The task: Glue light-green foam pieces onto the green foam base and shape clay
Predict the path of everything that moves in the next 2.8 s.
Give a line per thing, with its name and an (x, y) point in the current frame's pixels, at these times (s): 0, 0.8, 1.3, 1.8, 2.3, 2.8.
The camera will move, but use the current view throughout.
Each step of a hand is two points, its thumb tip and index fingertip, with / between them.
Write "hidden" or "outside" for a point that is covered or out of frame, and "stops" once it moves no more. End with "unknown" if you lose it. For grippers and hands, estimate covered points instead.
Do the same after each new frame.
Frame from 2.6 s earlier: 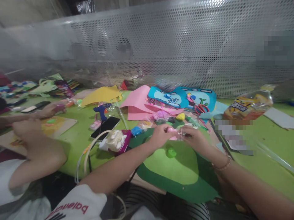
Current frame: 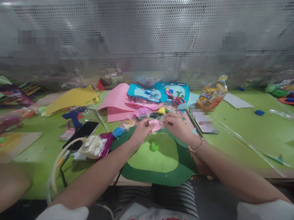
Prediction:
pink clay in clear plastic bag: (155, 125) (159, 122) (157, 121) (155, 122) (153, 122) (161, 117)
right hand: (163, 123)/(161, 125) (151, 136)/(149, 139) (150, 137)/(148, 137) (151, 145)/(146, 144) (156, 120)/(156, 112) unknown

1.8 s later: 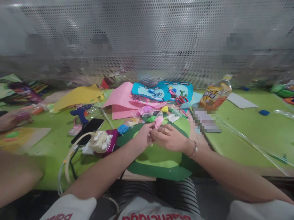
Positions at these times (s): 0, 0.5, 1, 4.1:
pink clay in clear plastic bag: (159, 120) (156, 120) (165, 115) (163, 117)
yellow foam sheet: (80, 97) (80, 97) (80, 97) (74, 91)
right hand: (155, 141)/(150, 140) (160, 117)/(160, 110) unknown

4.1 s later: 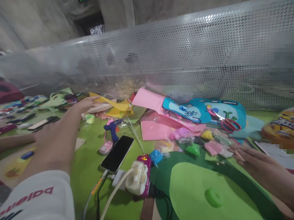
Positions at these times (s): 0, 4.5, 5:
yellow foam sheet: (113, 105) (117, 109) (117, 109)

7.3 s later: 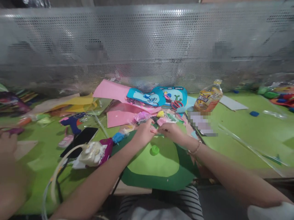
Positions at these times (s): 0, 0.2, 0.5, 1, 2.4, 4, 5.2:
pale pinkish-white clay lump: hidden hidden hidden hidden hidden (174, 126) (161, 133)
coral clay in clear plastic bag: (153, 130) (154, 128) (152, 127) (153, 130) (152, 132) hidden (131, 124)
left hand: (153, 133)/(154, 125) (153, 132)/(154, 123) (156, 128)/(153, 123) (159, 131)/(159, 124) (156, 131)/(154, 137) unknown
right hand: (159, 132)/(157, 134) (159, 131)/(159, 134) (160, 128)/(162, 132) (161, 131)/(164, 134) (163, 133)/(160, 132) (174, 120)/(173, 116) (161, 129)/(159, 128)

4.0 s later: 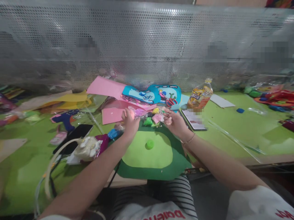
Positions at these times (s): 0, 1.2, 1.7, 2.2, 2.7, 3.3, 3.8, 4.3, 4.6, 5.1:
pale pinkish-white clay lump: (168, 121) (156, 128) (158, 123) (157, 127) (155, 122) (156, 127) (156, 126) (160, 122) (158, 125) (155, 122)
right hand: (168, 116)/(167, 112) (156, 124)/(154, 123) (161, 118)/(160, 117) (154, 129)/(154, 129) (160, 119)/(158, 118) (156, 129)/(153, 126) (155, 130)/(150, 121) (162, 116)/(158, 113) (155, 129)/(152, 126) (161, 119)/(157, 115)

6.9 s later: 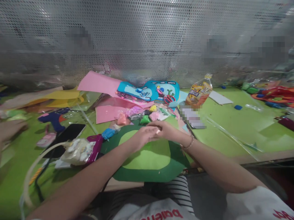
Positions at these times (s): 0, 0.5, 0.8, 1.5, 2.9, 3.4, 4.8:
pale pinkish-white clay lump: (158, 131) (153, 127) (152, 128) (157, 123) (153, 118) (157, 120) hidden
coral clay in clear plastic bag: (122, 119) (122, 119) (122, 119) (122, 119) (137, 114) (149, 121) (149, 123)
left hand: (159, 129)/(159, 134) (149, 122)/(157, 124) (153, 126)/(155, 125) (154, 125)/(152, 122) (135, 122)/(135, 107) (145, 128)/(151, 116) (153, 128)/(152, 116)
right hand: (150, 136)/(147, 128) (153, 133)/(148, 123) (154, 128)/(150, 126) (156, 124)/(152, 122) (158, 120)/(154, 118) (158, 122)/(156, 124) (160, 117)/(160, 119)

